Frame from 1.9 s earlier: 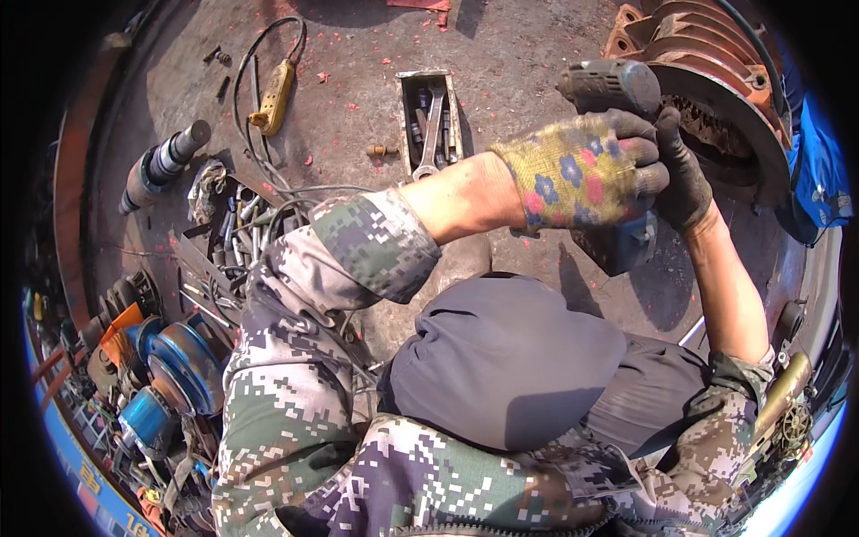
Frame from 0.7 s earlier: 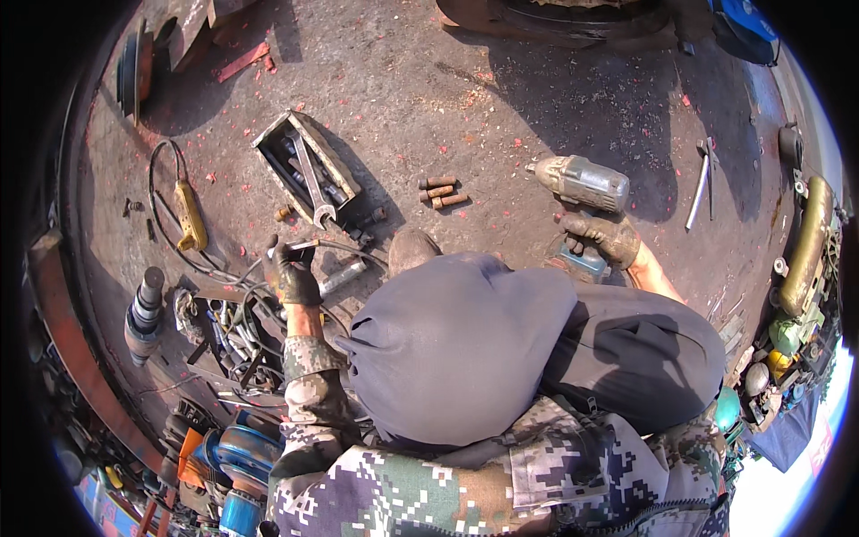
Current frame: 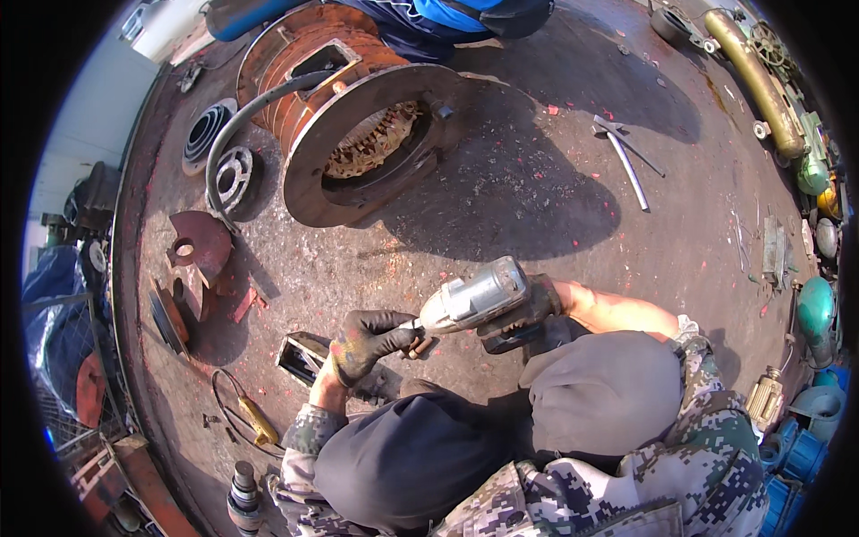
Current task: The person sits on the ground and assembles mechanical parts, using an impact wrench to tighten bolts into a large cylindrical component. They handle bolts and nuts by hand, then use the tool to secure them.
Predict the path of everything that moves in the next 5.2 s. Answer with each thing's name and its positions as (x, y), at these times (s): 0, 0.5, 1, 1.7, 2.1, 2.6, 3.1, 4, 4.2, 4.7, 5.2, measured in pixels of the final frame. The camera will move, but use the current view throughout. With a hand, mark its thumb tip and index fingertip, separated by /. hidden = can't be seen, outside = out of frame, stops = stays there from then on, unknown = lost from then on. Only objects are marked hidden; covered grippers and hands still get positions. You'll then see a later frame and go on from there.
cordless impact wrench: (481, 301) (517, 259) (507, 243) (506, 229) (503, 229) (509, 209) (501, 218) (505, 203) (505, 210) (506, 210) (517, 194)
long hex bit with chrome socket: (407, 326) (450, 215) (465, 145) (461, 134) (456, 138) (456, 121) (446, 127) (451, 119) (449, 128) (451, 127) (454, 134)
dark socket-head bolt: (443, 111) (443, 111) (426, 115) (431, 109) (424, 117) (431, 102) (420, 112) (426, 103) (425, 108) (428, 107) hidden
left hand: (417, 335)/(419, 327) (425, 179)/(426, 178) (454, 143)/(480, 149) (460, 137)/(466, 150) (463, 132)/(474, 145) (463, 128)/(477, 146) (457, 124)/(475, 140) (413, 118)/(434, 115) (412, 116)/(435, 114) (417, 118)/(437, 116) (346, 202)/(359, 204)
right hand: (489, 339)/(458, 317) (512, 279)/(470, 250) (482, 233)/(473, 212) (539, 246)/(489, 208) (520, 204)/(478, 191) (530, 203)/(490, 183) (509, 198)/(472, 187) (521, 206)/(487, 170) (514, 198)/(480, 174) (517, 207)/(483, 187) (481, 208)/(477, 205)

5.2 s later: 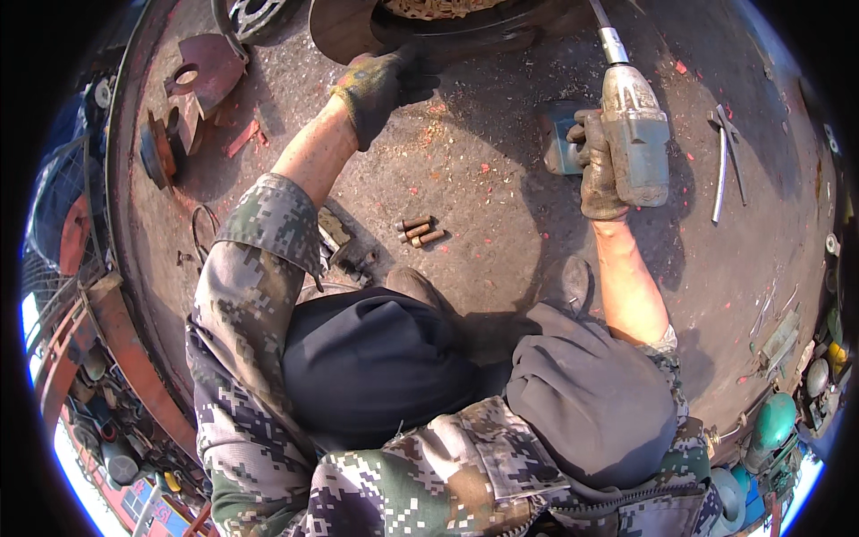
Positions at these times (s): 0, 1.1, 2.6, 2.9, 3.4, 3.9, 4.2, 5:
cordless impact wrench: (631, 138) (653, 134) (634, 165) (592, 214) (542, 226) (528, 233) (526, 233) (544, 233)
dark socket-head bolt: hidden hidden hidden (375, 260) (393, 222) (428, 199) (422, 205) (440, 189)
left hand: (414, 45)/(430, 53) (416, 239)/(422, 231) (396, 250)/(391, 237) (376, 271)/(366, 262) (395, 234)/(397, 214) (429, 205)/(445, 187) (427, 201)/(436, 206) (452, 200)/(453, 184)
right hand: (583, 127)/(578, 120) (613, 116)/(604, 114) (589, 151)/(590, 138) (579, 183)/(578, 167) (575, 189)/(567, 170) (572, 210)/(556, 186) (559, 215)/(533, 190) (558, 208)/(508, 176)

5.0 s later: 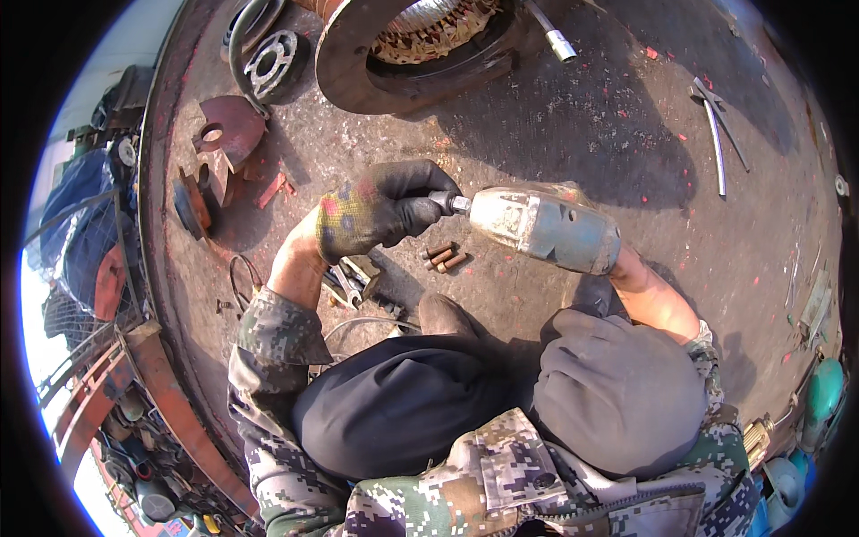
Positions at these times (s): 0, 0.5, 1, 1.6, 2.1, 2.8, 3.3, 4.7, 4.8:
cordless impact wrench: (545, 230) (541, 224) (564, 200) (536, 216) (538, 233) (564, 222) (594, 218) (623, 197) (621, 199)
long hex bit with chrome socket: (552, 32) (552, 32) (552, 32) (552, 32) (552, 32) (552, 32) (552, 34) (527, 132) (521, 135)
dark socket-head bolt: (440, 203) (438, 209) (388, 149) (427, 196) (436, 214) (416, 204) hidden (468, 122) (465, 125)
left hand: (450, 209)/(452, 199) (445, 215)/(443, 207) (391, 151)/(401, 139) (441, 207)/(440, 183) (444, 214)/(447, 215) (442, 202)/(443, 200) (549, 26)/(552, 41) (497, 137)/(487, 123) (493, 138)/(482, 122)
right hand: (550, 201)/(504, 186) (565, 211)/(524, 188) (557, 226)/(520, 195) (568, 231)/(537, 192) (568, 233)/(546, 204) (543, 249)/(533, 236) (570, 240)/(565, 240) (582, 219)/(571, 186) (581, 220)/(570, 187)

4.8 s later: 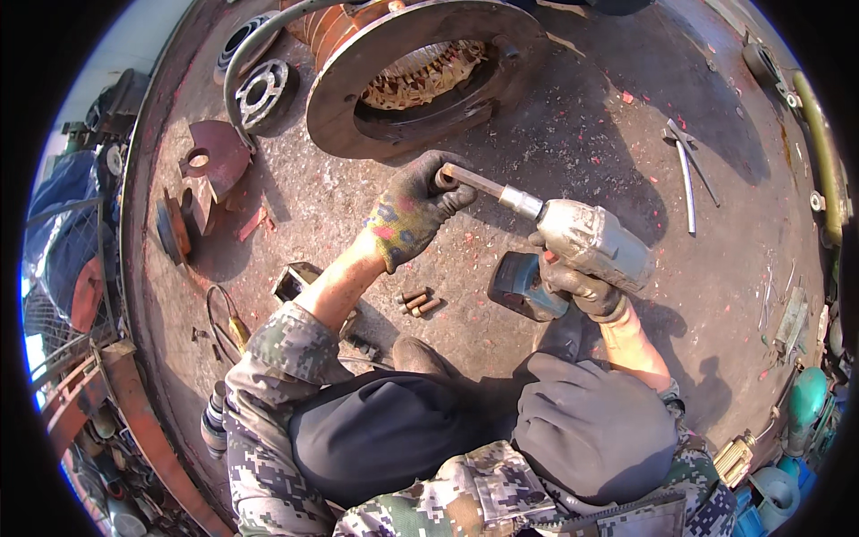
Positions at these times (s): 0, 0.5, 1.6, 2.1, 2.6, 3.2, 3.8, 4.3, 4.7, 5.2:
cordless impact wrench: (591, 248) (567, 275) (470, 242) (469, 247) (465, 250) (460, 250) (439, 238) (452, 241) (457, 240) (479, 260)
long hex bit with chrome socket: (498, 189) (469, 233) (395, 157) (398, 162) (396, 162) (390, 162) (375, 152) (386, 152) (393, 149) (442, 160)
dark socket-head bolt: (446, 179) (424, 219) (372, 120) (373, 121) (365, 115) (362, 115) (351, 109) (361, 106) (368, 105) (425, 113)
left hand: (471, 193)/(462, 176) (437, 236)/(422, 224) (353, 116)/(386, 116) (358, 113)/(386, 115) (365, 120)/(396, 119) (367, 120)/(393, 120) (358, 113)/(384, 114) (367, 111)/(391, 113) (370, 109)/(390, 113) (365, 128)/(381, 119)
right hand: (552, 269)/(542, 238) (595, 235)/(541, 232) (466, 223)/(443, 202) (449, 245)/(439, 217) (458, 244)/(438, 225) (463, 239)/(438, 218) (454, 216)/(425, 211) (462, 229)/(430, 215) (476, 223)/(433, 219) (475, 224)/(444, 234)

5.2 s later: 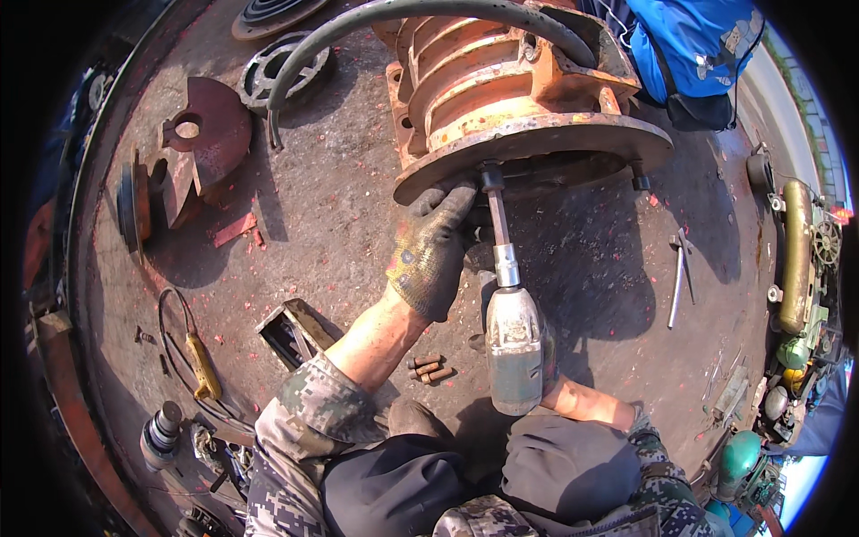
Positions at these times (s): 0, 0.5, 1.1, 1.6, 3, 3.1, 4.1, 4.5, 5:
cordless impact wrench: (514, 349) (540, 369) (553, 327) (544, 330) (495, 324) (494, 323) (483, 345) (501, 335) (479, 351)
long hex bit with chrome socket: (502, 240) (541, 272) (551, 231) (531, 232) (481, 225) (482, 222) (458, 246) stops
dark socket-head bolt: (491, 179) (537, 215) (542, 184) (514, 187) (474, 171) (474, 167) (444, 182) (441, 187) (456, 182)
left hand: (457, 193)/(471, 184) (480, 195)/(501, 195) (495, 184)/(518, 194) (489, 176)/(517, 178) (459, 167)/(464, 161) (458, 166)/(464, 160) (412, 169)/(446, 175) (409, 171)/(445, 170) (430, 171)/(453, 190)
right hand: (517, 312)/(479, 314) (531, 327)/(506, 333) (531, 334)/(530, 328) (536, 297)/(508, 313) (504, 330)/(474, 296) (508, 328)/(473, 296) (547, 296)/(455, 310) (556, 302)/(466, 312) (494, 356)/(474, 303)

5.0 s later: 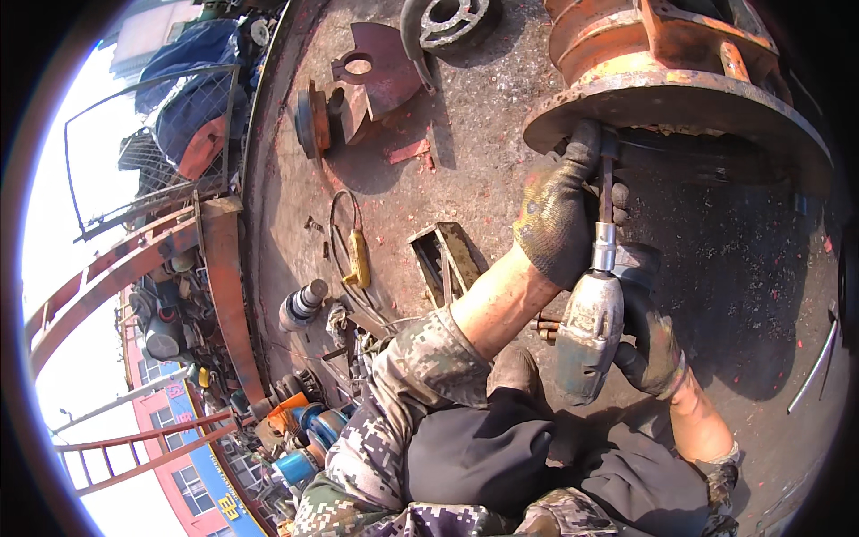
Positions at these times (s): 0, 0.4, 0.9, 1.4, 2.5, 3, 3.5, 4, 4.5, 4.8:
cordless impact wrench: (589, 336) (649, 307) (707, 285) (683, 309) (620, 301) (624, 304) (628, 306) (633, 319) (631, 324) (629, 326)
long hex bit with chrome socket: (605, 219) (652, 202) (699, 184) (682, 197) (629, 191) (634, 191) (637, 193) (643, 207) (641, 212) (640, 215)
dark socket-head bolt: (608, 145) (638, 143) (646, 141) (654, 139) (627, 133) (631, 133) (631, 131) (634, 144) stops
left hand: (577, 127)/(607, 153) (624, 125)/(643, 145) (647, 122)/(664, 154) (636, 122)/(651, 141) (592, 110)/(628, 116) (597, 113)/(632, 115) (595, 112)/(632, 122) (598, 115)/(637, 115) (600, 119)/(630, 110) (601, 116)/(630, 113)
right hand: (601, 348)/(608, 284) (643, 326)/(632, 302) (713, 274)/(685, 264) (653, 310)/(660, 284) (607, 296)/(616, 265) (605, 291)/(615, 260) (608, 296)/(618, 262) (607, 300)/(606, 267) (625, 323)/(617, 294) (622, 330)/(616, 297)

